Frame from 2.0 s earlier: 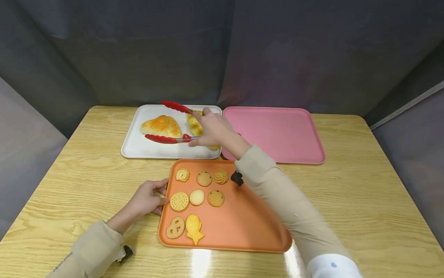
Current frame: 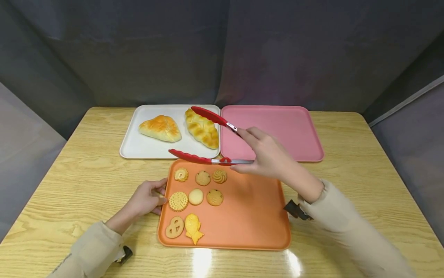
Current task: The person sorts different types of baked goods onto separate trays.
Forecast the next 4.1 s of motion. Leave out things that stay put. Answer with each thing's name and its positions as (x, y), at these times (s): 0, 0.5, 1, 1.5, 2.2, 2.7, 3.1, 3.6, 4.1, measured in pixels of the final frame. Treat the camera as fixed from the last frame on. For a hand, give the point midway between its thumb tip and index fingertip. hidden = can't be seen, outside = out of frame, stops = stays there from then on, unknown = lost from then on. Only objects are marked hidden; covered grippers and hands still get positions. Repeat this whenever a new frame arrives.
red-tipped metal tongs: (228, 146) (249, 154) (262, 167) (264, 179) (261, 182) (261, 182) (261, 182) (262, 183) (266, 179)
right hand: (240, 149) (259, 159) (268, 169) (272, 179) (268, 184) (268, 185) (268, 186) (269, 187) (274, 183)

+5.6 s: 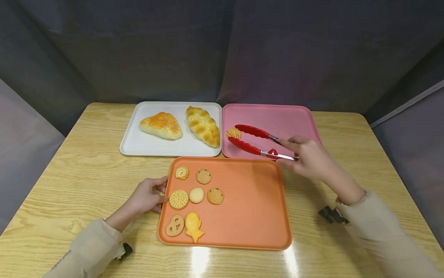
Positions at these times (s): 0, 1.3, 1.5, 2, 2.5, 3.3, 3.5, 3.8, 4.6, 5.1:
red-tipped metal tongs: (275, 147) (270, 127) (267, 125) (264, 121) (261, 121) (259, 122) (260, 122) (261, 122) (266, 127) (268, 135)
swirl butter cookie: (234, 134) (236, 116) (234, 115) (234, 111) (235, 111) (233, 114) stops
right hand: (281, 152) (277, 132) (275, 130) (271, 127) (268, 128) (266, 129) (266, 130) (266, 127) (274, 131) (276, 138)

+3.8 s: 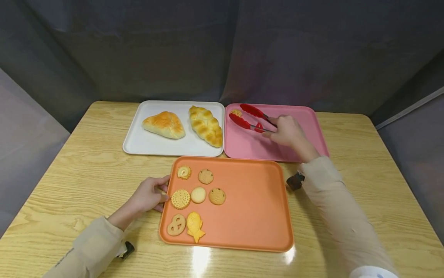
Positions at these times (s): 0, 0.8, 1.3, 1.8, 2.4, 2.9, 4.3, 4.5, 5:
red-tipped metal tongs: (264, 123) (269, 127) (272, 135) (273, 143) (272, 156) (271, 169) (265, 196) (264, 199) (261, 201)
right hand: (270, 128) (277, 132) (280, 139) (280, 147) (280, 160) (281, 172) (273, 197) (271, 199) (268, 201)

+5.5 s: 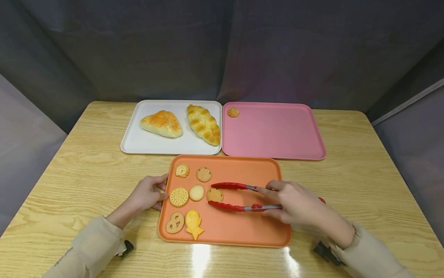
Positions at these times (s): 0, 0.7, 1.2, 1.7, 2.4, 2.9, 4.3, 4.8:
red-tipped metal tongs: (259, 198) (261, 193) (265, 184) (268, 175) (269, 164) (273, 155) (264, 134) (261, 135)
round chocolate chip cookie: (215, 195) (218, 189) (222, 178) (226, 167) (229, 155) (234, 145) (232, 127) (230, 128)
right hand: (264, 200) (269, 195) (274, 187) (277, 178) (279, 167) (281, 160) (272, 137) (268, 138)

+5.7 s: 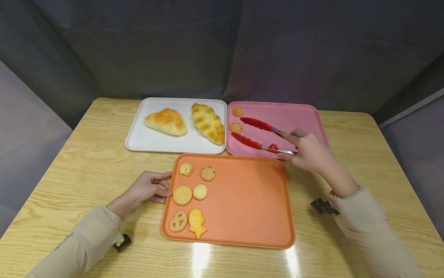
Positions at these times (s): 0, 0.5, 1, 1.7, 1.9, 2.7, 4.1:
red-tipped metal tongs: (275, 140) (276, 150) (272, 163) (264, 182) (260, 188) (249, 210) (244, 222)
right hand: (283, 145) (284, 154) (283, 167) (274, 184) (270, 190) (257, 210) (250, 223)

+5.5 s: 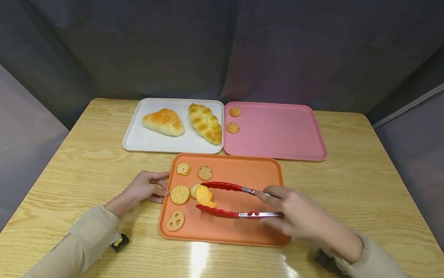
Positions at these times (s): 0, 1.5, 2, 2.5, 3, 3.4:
red-tipped metal tongs: (254, 203) (274, 163) (274, 149) (271, 147) stops
fish-shaped cookie: (205, 197) (229, 149) (235, 135) (236, 137) (233, 140) (234, 141)
right hand: (261, 204) (282, 167) (281, 154) (277, 150) stops

